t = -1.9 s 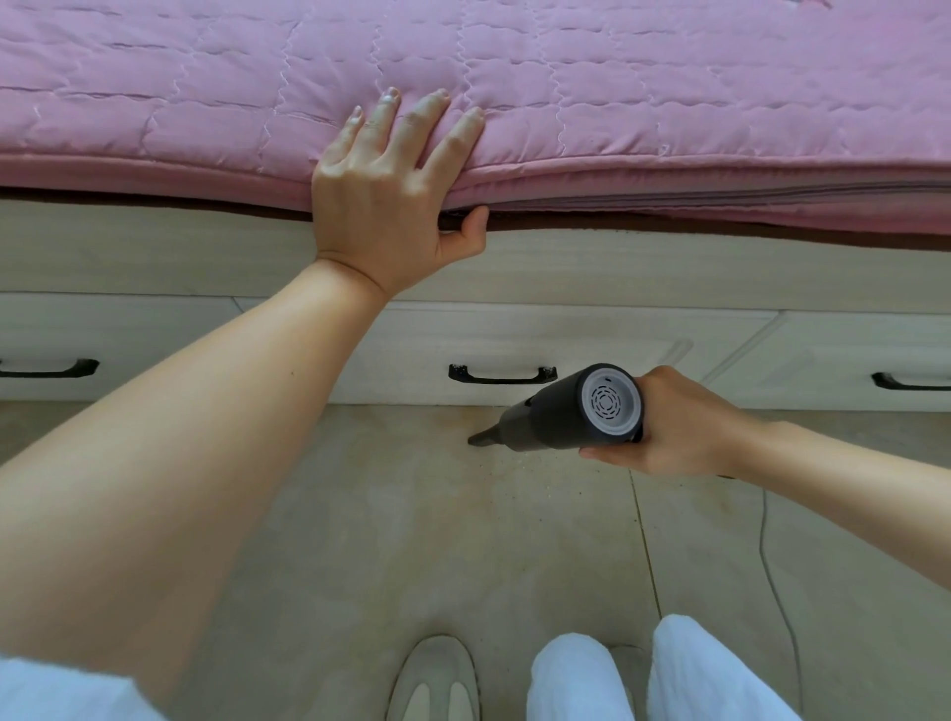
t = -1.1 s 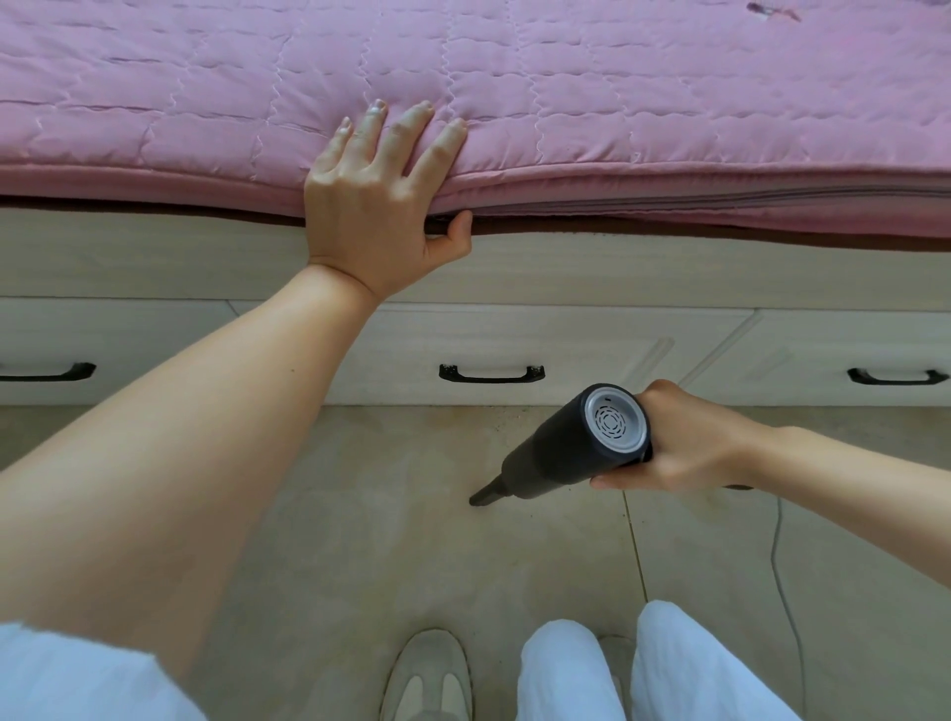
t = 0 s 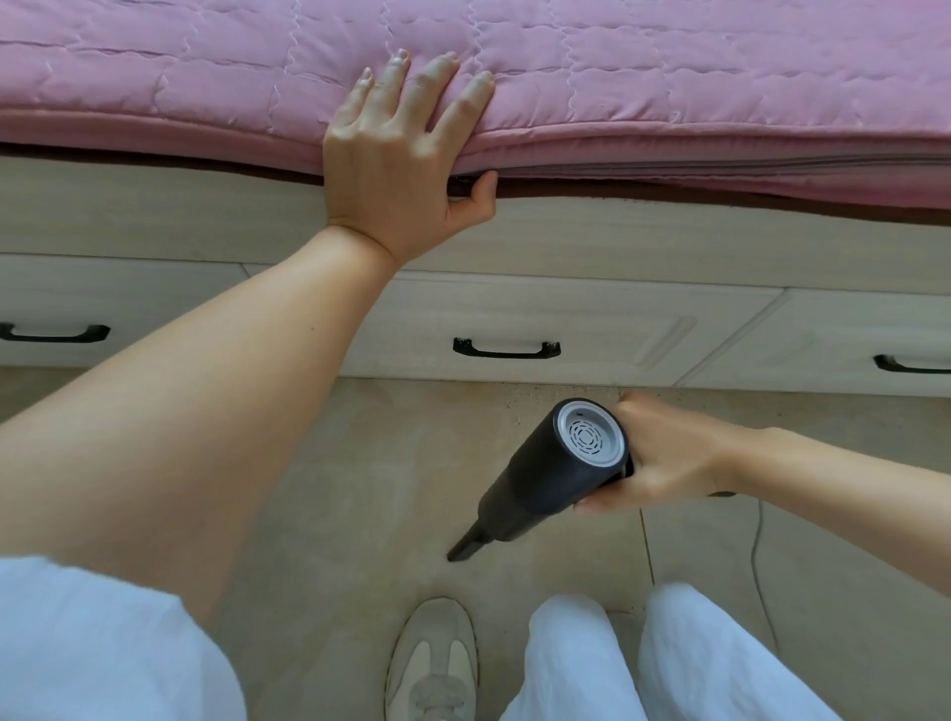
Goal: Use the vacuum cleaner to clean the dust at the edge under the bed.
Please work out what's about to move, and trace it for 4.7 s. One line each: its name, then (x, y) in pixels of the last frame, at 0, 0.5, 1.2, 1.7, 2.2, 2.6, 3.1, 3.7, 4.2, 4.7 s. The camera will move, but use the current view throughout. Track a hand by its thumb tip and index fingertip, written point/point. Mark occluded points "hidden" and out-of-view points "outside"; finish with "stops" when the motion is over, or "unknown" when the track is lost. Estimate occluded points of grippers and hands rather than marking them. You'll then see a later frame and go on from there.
black handheld vacuum cleaner: (545, 473) (521, 487) (579, 451) (631, 428) (633, 423) (611, 398) (604, 398) (578, 407) (620, 396) (637, 392)
left hand: (482, 153)/(466, 67) (481, 152)/(465, 65) (579, 147)/(569, 69) (583, 152)/(570, 77) (584, 156)/(567, 87) stops
right hand: (578, 500)/(590, 478) (550, 511)/(552, 487) (606, 478)/(602, 443) (656, 461)/(678, 444) (661, 453)/(685, 438) (629, 432)/(624, 385) (623, 431)/(612, 376) (599, 439)/(602, 398) (646, 428)/(640, 378) (658, 428)/(658, 388)

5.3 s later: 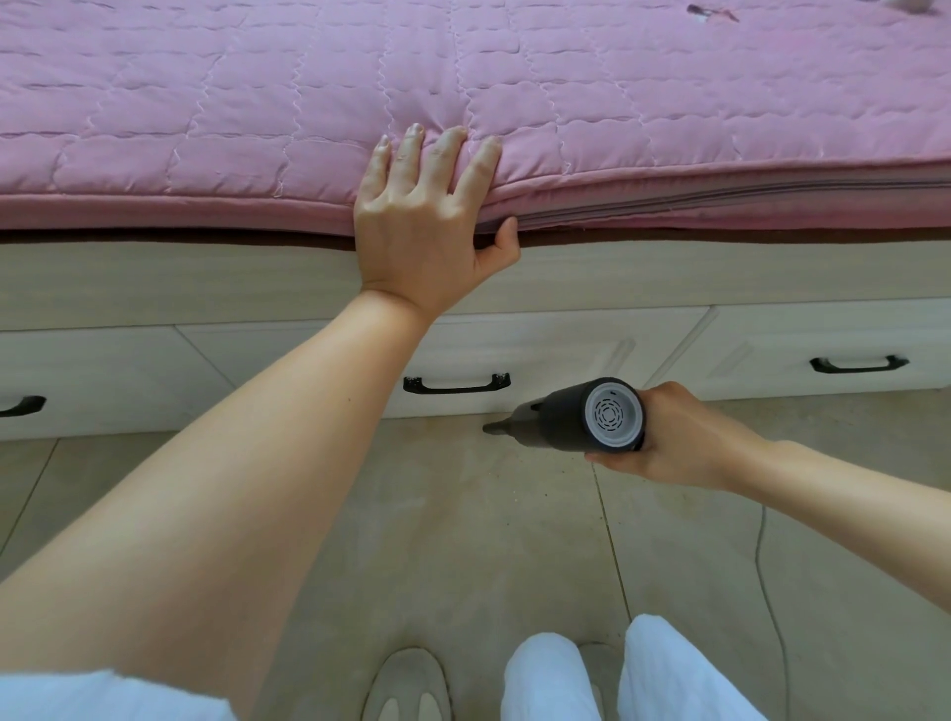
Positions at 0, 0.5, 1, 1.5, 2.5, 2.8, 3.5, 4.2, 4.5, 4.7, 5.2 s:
black handheld vacuum cleaner: (568, 419) (593, 457) (565, 446) (536, 426) (608, 471) (604, 478) (613, 476) (658, 448) (679, 456) (670, 428) (652, 415)
left hand: (493, 200)/(470, 136) (493, 199)/(470, 137) (493, 200)/(470, 138) (494, 201)/(471, 137) (495, 198)/(472, 131) (492, 199)/(470, 134) (548, 189)/(522, 124) (588, 204)/(562, 135) stops
right hand: (589, 453)/(588, 412) (621, 486)/(631, 462) (588, 481)/(591, 455) (553, 455)/(558, 429) (636, 498)/(640, 473) (636, 512)/(636, 482) (646, 504)/(651, 478) (690, 481)/(699, 457) (710, 478)/(734, 462) (695, 459)/(720, 447) (674, 447)/(698, 430)

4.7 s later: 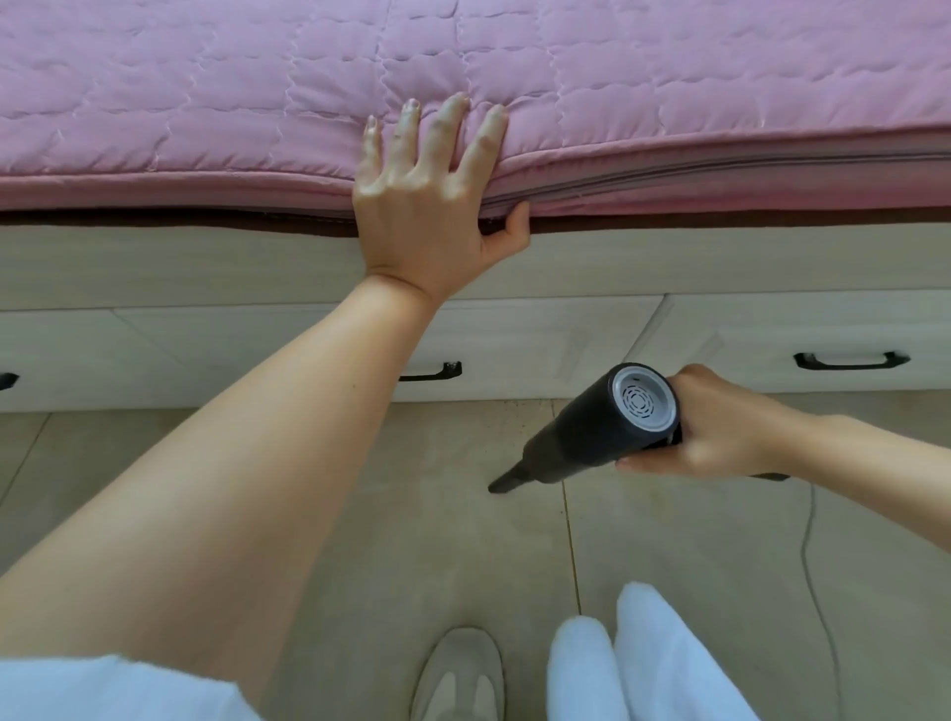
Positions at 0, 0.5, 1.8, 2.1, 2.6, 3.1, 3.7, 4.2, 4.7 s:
black handheld vacuum cleaner: (593, 427) (578, 411) (564, 404) (566, 404) (544, 419) (600, 411) (619, 412) (614, 428) (589, 409)
right hand: (620, 460)/(637, 450) (600, 446)/(620, 430) (582, 438)/(589, 403) (585, 437)/(586, 394) (571, 451)/(573, 404) (628, 441)/(616, 391) (642, 445)/(639, 404) (639, 465)/(640, 427) (611, 441)/(615, 406)

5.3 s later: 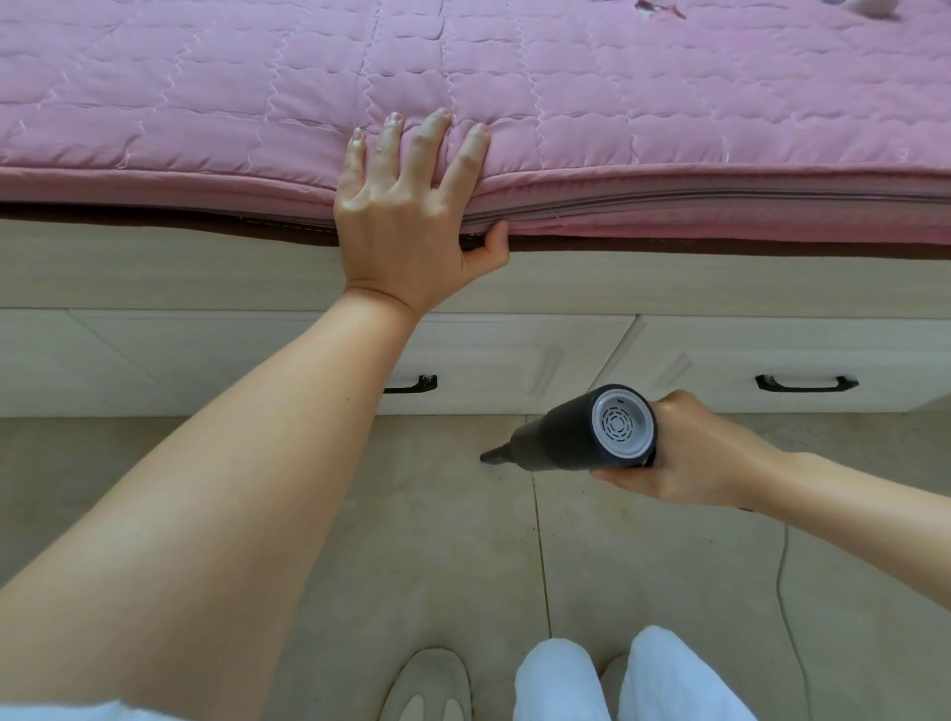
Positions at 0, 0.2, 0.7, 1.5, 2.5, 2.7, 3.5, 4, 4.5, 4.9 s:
black handheld vacuum cleaner: (575, 434) (565, 423) (595, 462) (629, 451) (621, 470) (625, 496) (647, 483) (668, 499) (670, 512) (665, 459)
left hand: (485, 200)/(458, 124) (486, 201)/(458, 124) (489, 194)/(458, 120) (558, 203)/(529, 128) stops
right hand: (598, 468)/(604, 440) (586, 458)/(592, 427) (622, 499)/(628, 464) (653, 487)/(668, 463) (649, 506)/(653, 478) (657, 531)/(664, 497) (685, 518)/(677, 483) (710, 532)/(715, 509) (708, 544)/(727, 529) (692, 496)/(718, 483)

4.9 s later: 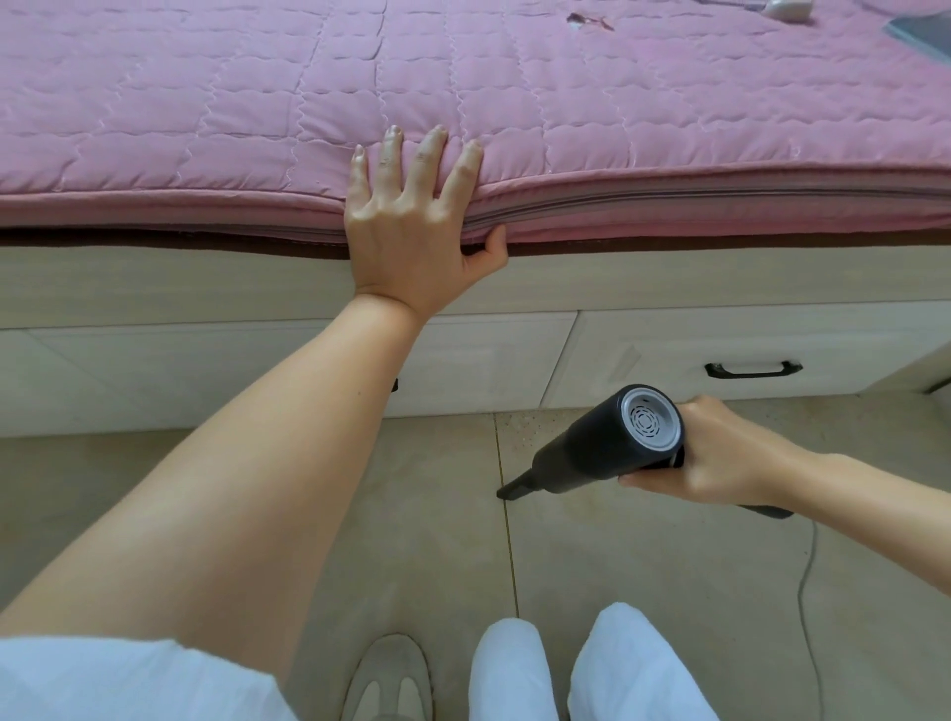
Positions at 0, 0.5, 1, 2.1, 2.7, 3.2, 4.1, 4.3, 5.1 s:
black handheld vacuum cleaner: (599, 444) (568, 413) (562, 415) (624, 431) (674, 442) (710, 444) (659, 450) (667, 447) (719, 452)
left hand: (487, 210)/(453, 139) (484, 208)/(453, 139) (486, 206)/(453, 138) (533, 200)/(504, 131) (594, 203)/(574, 136) stops
right hand: (625, 478)/(643, 463) (585, 446)/(591, 414) (569, 448)/(584, 425) (613, 467)/(637, 464) (664, 481)/(687, 469) (695, 476)/(713, 476) (649, 489)/(669, 486) (657, 483)/(676, 479) (701, 489)/(726, 485)

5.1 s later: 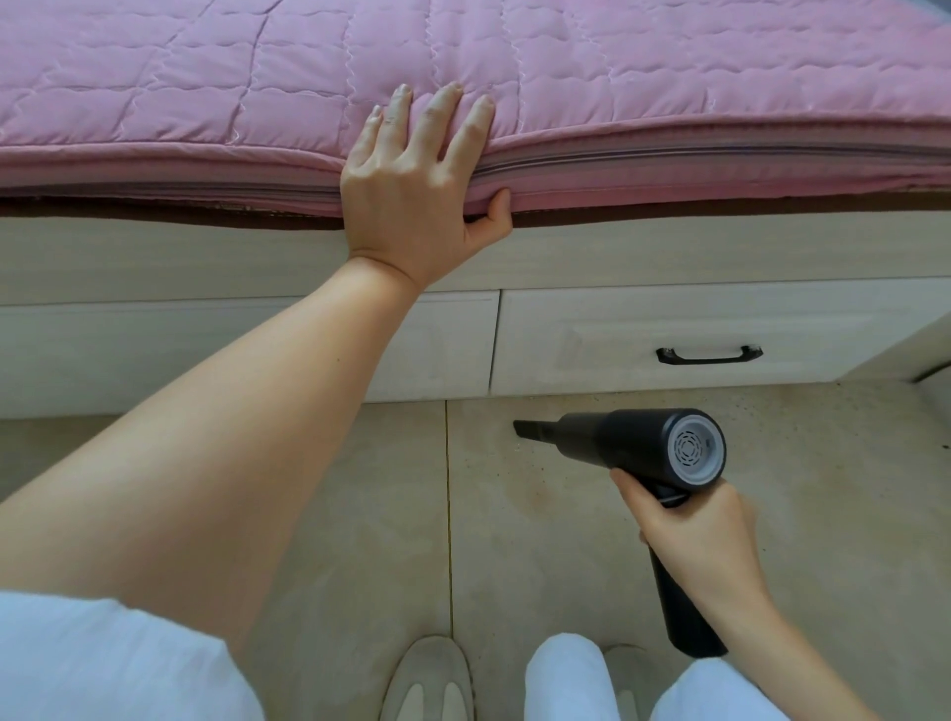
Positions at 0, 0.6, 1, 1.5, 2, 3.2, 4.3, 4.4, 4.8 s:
black handheld vacuum cleaner: (636, 443) (572, 414) (574, 438) (567, 415) (581, 451) (600, 470) (607, 400) (610, 398) (663, 440)
left hand: (488, 171)/(463, 94) (488, 171)/(463, 94) (488, 172)/(463, 95) (487, 170)/(462, 93) (488, 172)/(463, 95) (489, 171)/(464, 94) (509, 159)/(482, 88) (538, 163)/(512, 89) (619, 176)/(602, 97)
right hand: (616, 483)/(641, 479) (569, 451)/(590, 440) (593, 480)/(599, 452) (588, 452)/(598, 424) (612, 484)/(615, 456) (639, 501)/(654, 476) (635, 428)/(640, 404) (637, 428)/(640, 399) (702, 473)/(708, 446)

